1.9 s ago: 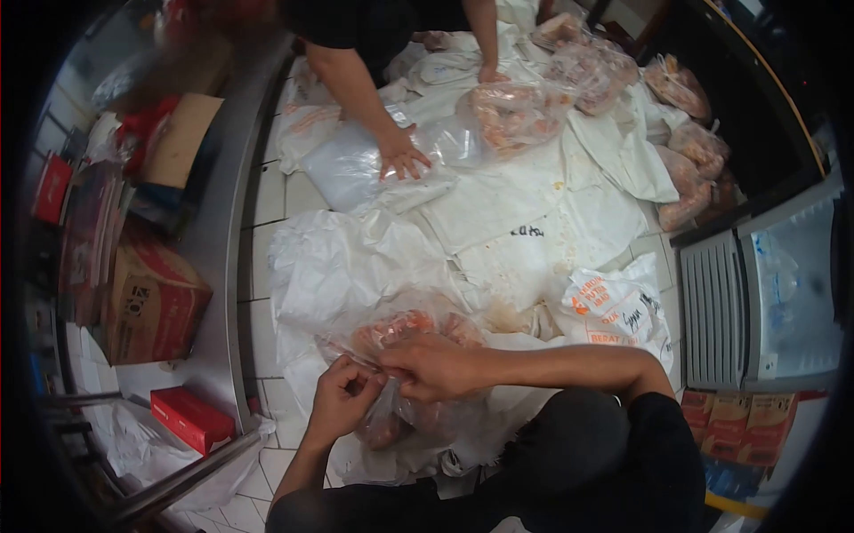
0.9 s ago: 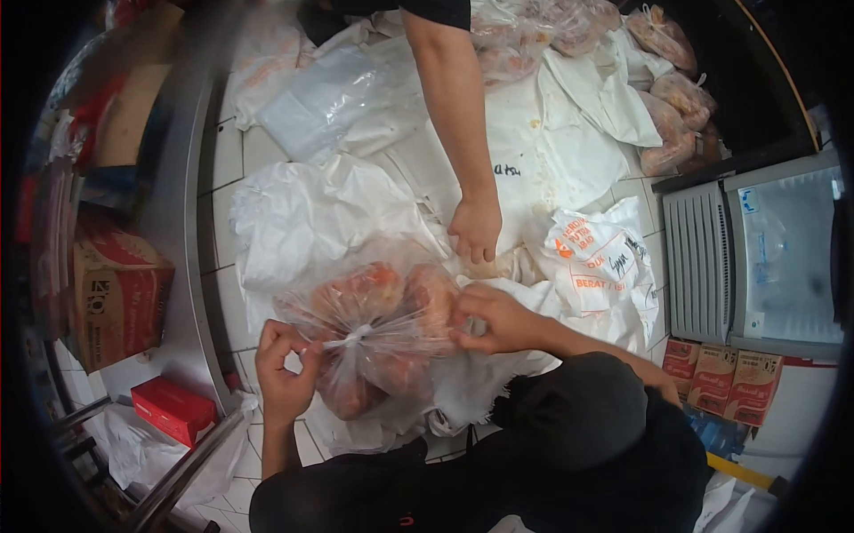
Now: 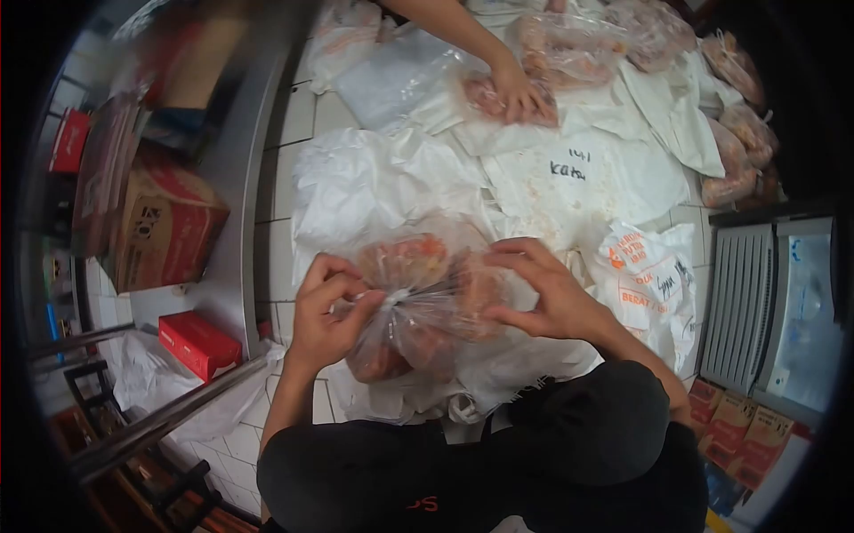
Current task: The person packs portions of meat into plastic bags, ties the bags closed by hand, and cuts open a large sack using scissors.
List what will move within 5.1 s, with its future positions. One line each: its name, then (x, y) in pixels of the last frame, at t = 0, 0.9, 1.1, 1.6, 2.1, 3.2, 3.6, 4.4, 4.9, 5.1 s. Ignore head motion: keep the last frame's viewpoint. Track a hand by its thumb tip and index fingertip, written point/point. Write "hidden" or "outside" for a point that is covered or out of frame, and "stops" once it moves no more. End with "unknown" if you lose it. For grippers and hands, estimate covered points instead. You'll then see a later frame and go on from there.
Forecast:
clear plastic bag of meat: (416, 304) (443, 289) (474, 278) (724, 223) (685, 121) stops
bunch of empty white sacks: (460, 266) (460, 266) (460, 266) (460, 266) (460, 266) (508, 285) (511, 231) (540, 182) (523, 190) (523, 190)
left hand: (370, 292)/(360, 292) (360, 318)/(401, 320) (376, 321)/(425, 330) unknown
right hand: (496, 300)/(498, 258) (430, 356)/(448, 342) (486, 418)/(512, 403) unknown

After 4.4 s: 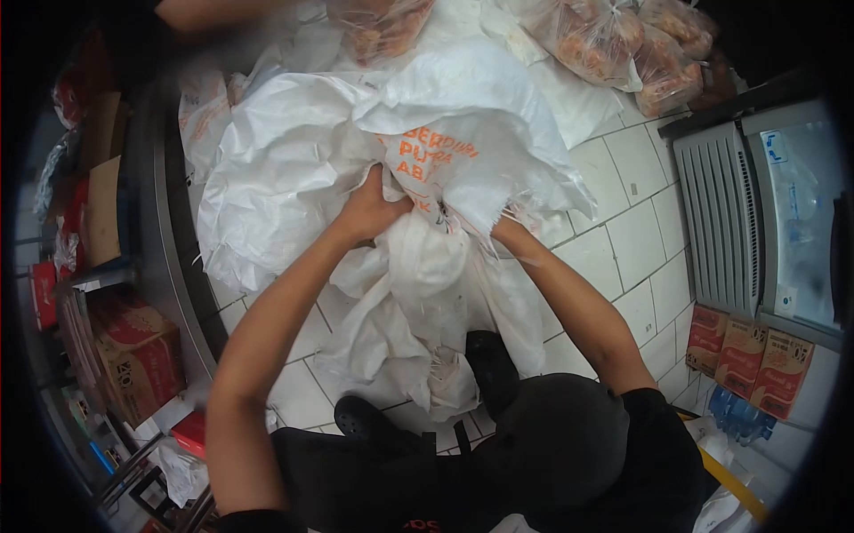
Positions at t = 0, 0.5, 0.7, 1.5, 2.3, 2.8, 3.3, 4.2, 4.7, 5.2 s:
bunch of empty white sacks: (407, 200) (405, 223) stops
left hand: (417, 201)/(388, 165) (322, 250)/(311, 231) (277, 301)/(277, 290) unknown
right hand: (454, 209)/(453, 196) (501, 294)/(526, 260) (507, 336)/(529, 313) unknown

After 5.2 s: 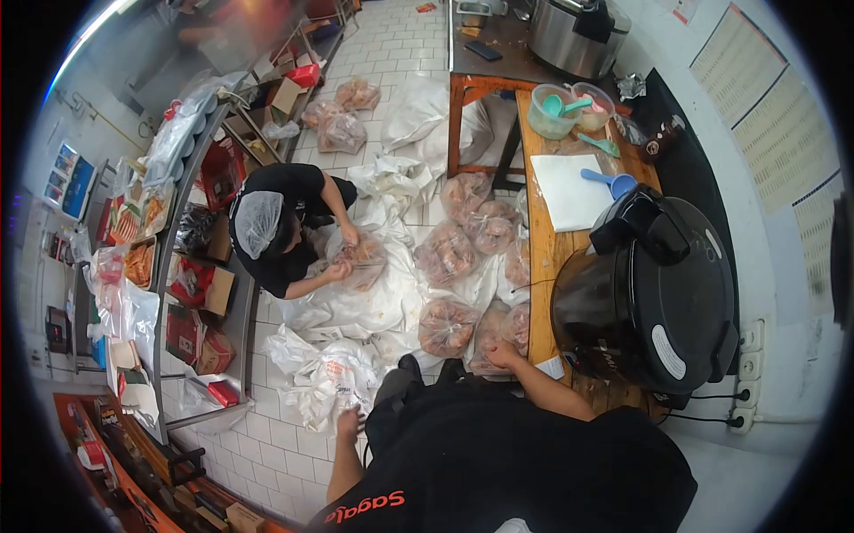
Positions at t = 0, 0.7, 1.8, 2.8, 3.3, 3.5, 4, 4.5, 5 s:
clear plastic bag of meat: (446, 326) (446, 326) (446, 326) (446, 326) (444, 322) (439, 322) (411, 246) hidden hidden
clear plastic bag of meat: (518, 264) (518, 264) (473, 272) hidden hidden hidden hidden hidden hidden
left hand: (360, 406)/(360, 409) (407, 354)/(402, 354) (425, 345)/(433, 358) (406, 248)/(413, 259) (428, 354)/(427, 364) (424, 356)/(428, 371) (398, 248)/(418, 247) (416, 280)/(419, 288) (439, 367)/(440, 375)
right hand: (483, 356)/(488, 355) (491, 319)/(500, 318) (487, 281)/(489, 283) (443, 259)/(449, 255) (441, 329)/(447, 327) (438, 331)/(444, 332) (395, 238)/(403, 238) (475, 287)/(486, 286) (530, 318)/(538, 328)

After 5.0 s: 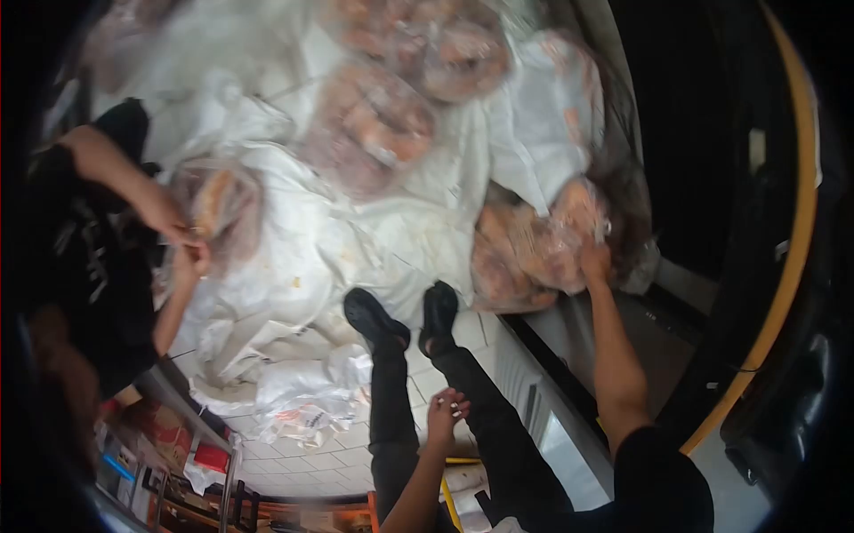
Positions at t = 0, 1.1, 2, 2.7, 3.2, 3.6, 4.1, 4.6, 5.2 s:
clear plastic bag of meat: (567, 237) (199, 22) stops
clear plastic bag of meat: (507, 260) (507, 260) (499, 260) (431, 388) hidden hidden hidden hidden hidden
clear plastic bag of meat: hidden (603, 246) (603, 246) (603, 246) (603, 246) (603, 246) (599, 241) (589, 244) (540, 255)
left hand: (450, 391)/(452, 390) (101, 206)/(166, 147) (438, 367)/(442, 368) (402, 398)/(446, 373) unknown
right hand: (583, 233)/(591, 244) (358, 302)/(356, 255) (523, 264)/(541, 266) (479, 391)/(491, 396) unknown

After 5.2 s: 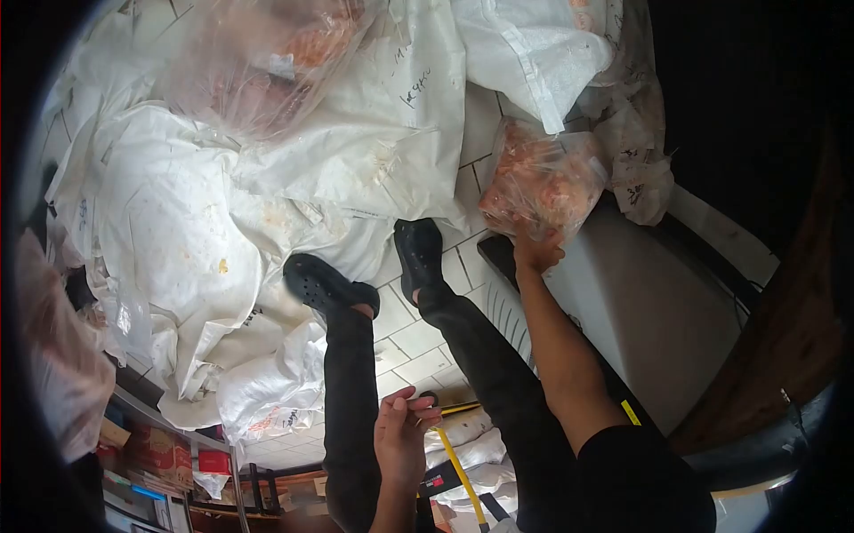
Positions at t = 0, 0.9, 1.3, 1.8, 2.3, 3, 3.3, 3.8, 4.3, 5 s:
clear plastic bag of meat: (542, 183) (538, 186) (517, 200) (477, 281) (350, 463) hidden hidden hidden hidden hidden
clear plastic bag of meat: (267, 56) (267, 56) (267, 56) (267, 56) (267, 56) (267, 56) (267, 56) (267, 56) (257, 49) (169, 63)
left hand: (399, 402)/(412, 393) (431, 398)/(445, 388) (430, 396)/(446, 387) (428, 390)/(438, 387) (359, 441)/(387, 398) unknown
right hand: (518, 224)/(555, 235) (534, 233)/(542, 224) (498, 233)/(499, 227) (518, 291)/(515, 292) (467, 458)/(468, 460) unknown

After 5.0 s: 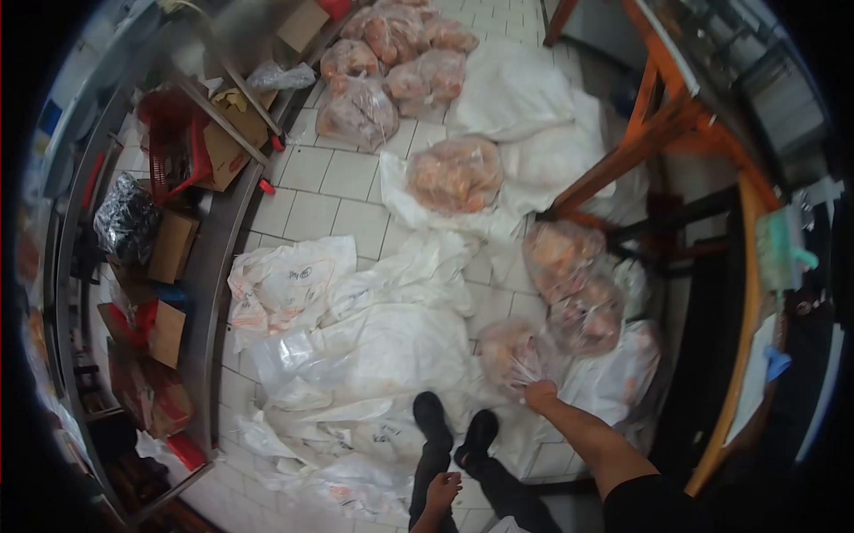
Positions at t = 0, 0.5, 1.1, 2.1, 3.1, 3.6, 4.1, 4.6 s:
clear plastic bag of meat: (520, 357) (461, 456) outside hidden hidden hidden hidden hidden
clear plastic bag of meat: (562, 257) (562, 257) (562, 257) (562, 257) (562, 257) (564, 252) (563, 241) (521, 208)
left hand: (458, 472)/(457, 474) (412, 486)/(454, 466) (349, 88)/(419, 103) (549, 355)/(546, 368) (438, 148)/(458, 172) (511, 322)/(512, 336) (504, 322)/(505, 336) (482, 244)/(503, 256)
right hand: (522, 401)/(523, 396) (500, 493)/(495, 480) (655, 255)/(650, 171) (588, 315)/(599, 320) (535, 233)/(536, 230) (576, 279)/(580, 276) (578, 252)/(577, 258) (551, 192)/(543, 195)

